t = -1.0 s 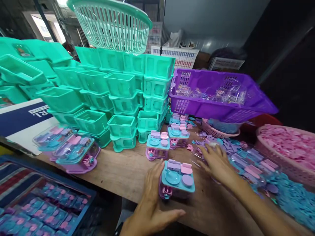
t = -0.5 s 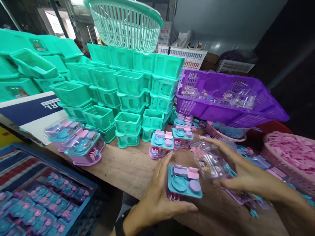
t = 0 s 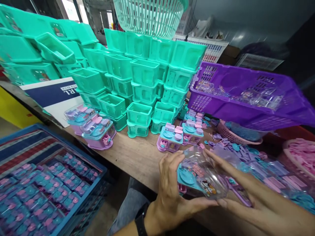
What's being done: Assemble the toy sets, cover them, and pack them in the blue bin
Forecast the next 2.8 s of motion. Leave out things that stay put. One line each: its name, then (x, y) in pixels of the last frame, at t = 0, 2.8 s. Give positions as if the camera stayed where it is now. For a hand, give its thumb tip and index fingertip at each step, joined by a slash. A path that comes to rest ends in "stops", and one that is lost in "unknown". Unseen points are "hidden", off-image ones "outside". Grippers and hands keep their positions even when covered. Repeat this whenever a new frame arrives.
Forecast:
blue and pink toy kitchen set: (192, 178) (194, 185)
clear plastic cover with stickers: (203, 172) (187, 170)
left hand: (220, 205)/(186, 158) (198, 181)/(187, 171)
right hand: (219, 197)/(208, 151) (215, 172)/(204, 176)

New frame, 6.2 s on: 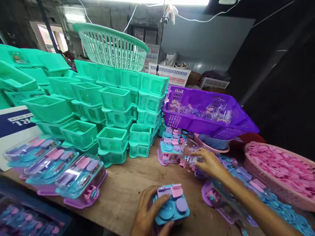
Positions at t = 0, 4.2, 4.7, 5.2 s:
blue and pink toy kitchen set: (170, 205) (160, 205) (159, 201) (165, 205)
clear plastic cover: (190, 153) (158, 202) (157, 198) (166, 201)
left hand: (167, 218)/(168, 195) (174, 204)/(165, 187) (176, 207)/(169, 191) (176, 211)/(165, 195)

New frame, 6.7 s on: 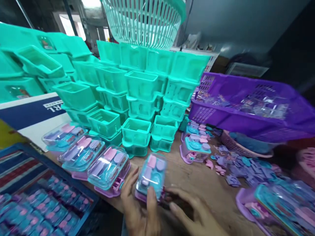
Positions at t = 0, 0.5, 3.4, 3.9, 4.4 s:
blue and pink toy kitchen set: (151, 180) (143, 169) stops
clear plastic cover: (152, 172) (142, 164) stops
blue and pink toy kitchen set: (196, 149) (190, 163) (218, 231) outside outside
clear plastic cover: hidden (226, 165) (219, 225) outside outside
left hand: (149, 185)/(138, 173) (173, 210)/(177, 200) (221, 231)/(203, 202) unknown
right hand: (172, 205)/(165, 199) (191, 167)/(195, 150) (210, 185)/(202, 199) (210, 195)/(216, 215) (210, 193)/(216, 214)

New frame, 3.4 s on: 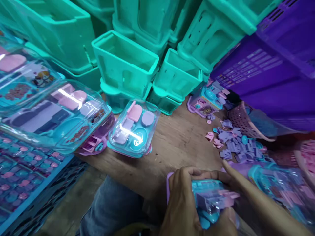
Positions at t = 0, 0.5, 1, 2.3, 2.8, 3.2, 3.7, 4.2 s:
blue and pink toy kitchen set: (207, 200) (205, 205) (213, 208) outside outside (204, 218) (211, 218) (212, 216)
clear plastic cover: (217, 203) (214, 212) (220, 217) (226, 233) (220, 235) (219, 222) (224, 224) (222, 225)
right hand: (220, 163)/(197, 169) (213, 172)/(208, 185) (213, 169)/(210, 186) (217, 178)/(213, 193) unknown

